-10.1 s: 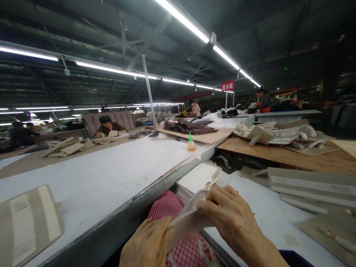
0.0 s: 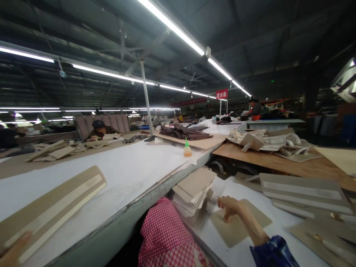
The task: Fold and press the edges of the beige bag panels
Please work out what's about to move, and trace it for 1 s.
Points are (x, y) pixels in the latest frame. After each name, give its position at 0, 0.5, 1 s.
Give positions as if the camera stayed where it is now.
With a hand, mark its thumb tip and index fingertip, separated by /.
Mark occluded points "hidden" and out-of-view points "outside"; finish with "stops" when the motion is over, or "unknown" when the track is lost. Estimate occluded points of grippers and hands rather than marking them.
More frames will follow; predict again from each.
plain beige panel: (240, 222) (240, 222) (231, 194)
right hand: (219, 211)/(219, 207) (216, 201)/(221, 204) (231, 175)/(226, 172)

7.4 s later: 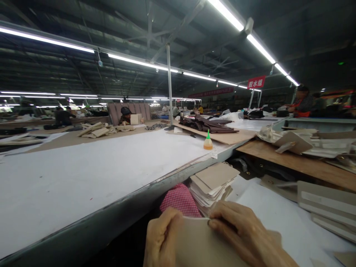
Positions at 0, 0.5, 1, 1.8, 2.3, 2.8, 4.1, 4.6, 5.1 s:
beige panel with cream strips: hidden hidden hidden hidden hidden hidden (210, 189) (214, 195) (216, 199)
plain beige panel: (206, 245) (207, 248) (201, 247) (199, 246) (198, 247) (198, 248) (201, 225) (218, 227) (215, 230)
left hand: (178, 214)/(182, 226) (169, 213)/(182, 237) (177, 224)/(181, 225) (173, 223)/(181, 221) unknown
right hand: (211, 218)/(213, 230) (214, 218)/(222, 233) (212, 220)/(217, 235) (215, 228)/(218, 240) unknown

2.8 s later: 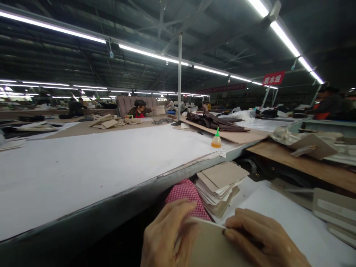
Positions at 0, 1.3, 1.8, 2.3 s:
beige panel with cream strips: hidden (223, 189) (229, 195) (231, 200)
plain beige panel: (213, 249) (213, 225) (232, 229) (229, 232)

